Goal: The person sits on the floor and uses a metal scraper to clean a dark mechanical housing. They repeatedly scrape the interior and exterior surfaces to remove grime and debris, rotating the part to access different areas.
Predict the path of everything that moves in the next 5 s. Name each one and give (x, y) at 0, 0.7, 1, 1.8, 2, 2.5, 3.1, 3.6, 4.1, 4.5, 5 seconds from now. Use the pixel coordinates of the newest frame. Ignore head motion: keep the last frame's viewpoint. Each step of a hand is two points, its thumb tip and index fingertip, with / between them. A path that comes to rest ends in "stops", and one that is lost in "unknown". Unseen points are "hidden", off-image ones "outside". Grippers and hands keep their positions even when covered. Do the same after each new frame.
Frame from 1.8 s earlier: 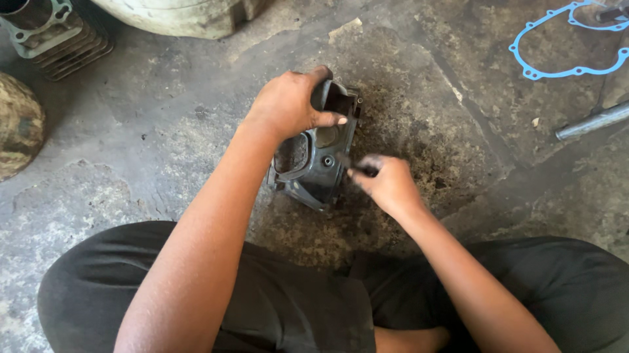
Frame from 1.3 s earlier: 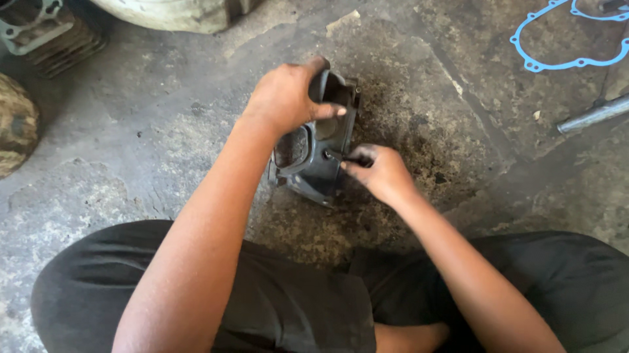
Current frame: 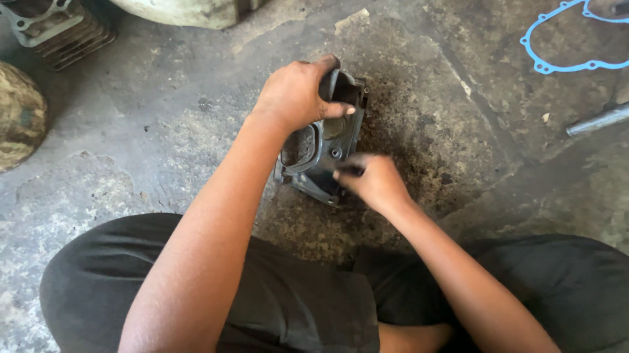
small metal scraper: (346, 170) (345, 163) (336, 176) (352, 175) (349, 179) (359, 174) (348, 164) (344, 161) (357, 151) (341, 166) (346, 161)
right hand: (337, 178)/(341, 167) (337, 175)/(343, 164) (331, 185)/(335, 172) (345, 184)/(348, 174) (343, 189)/(346, 178) (354, 183)/(368, 181) (348, 173)/(357, 167) (343, 169)/(350, 158) (356, 160)/(367, 156) (340, 175)/(348, 167) (345, 170)/(355, 166)

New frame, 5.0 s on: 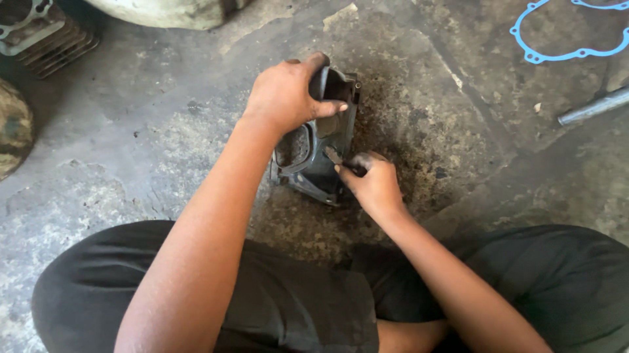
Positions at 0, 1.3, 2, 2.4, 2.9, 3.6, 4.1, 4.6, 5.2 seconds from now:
left hand: (342, 114)/(321, 61) (341, 116)/(319, 62) (341, 113)/(320, 63) (342, 114)/(321, 62) (342, 114)/(321, 62) (343, 113)/(322, 61) (342, 113)/(322, 61) (341, 115)/(321, 62) (333, 106)/(310, 53)
right hand: (340, 170)/(350, 165) (343, 162)/(354, 161) (333, 168)/(341, 156) (335, 181)/(337, 170) (340, 180)/(349, 176) (341, 173)/(348, 169) (342, 171)/(353, 160) (343, 168)/(348, 157) (330, 169)/(334, 158)

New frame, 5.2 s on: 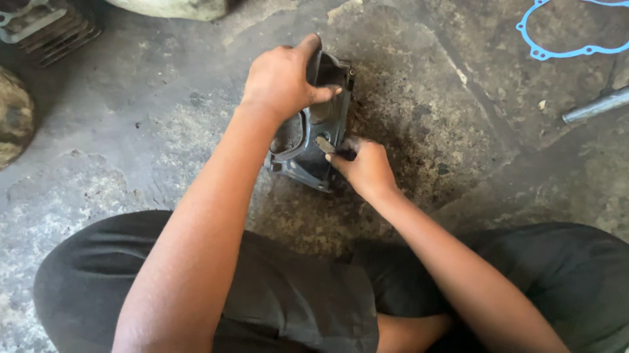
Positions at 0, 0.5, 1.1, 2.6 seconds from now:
small metal scraper: (331, 149) (328, 145) (411, 112) (408, 125)
left hand: (334, 94)/(312, 41) (330, 94)/(306, 39) (332, 104)/(309, 47) (392, 118)/(388, 116)
right hand: (330, 159)/(334, 148) (326, 150)/(341, 158) (405, 127)/(432, 103) (409, 148)/(422, 124)

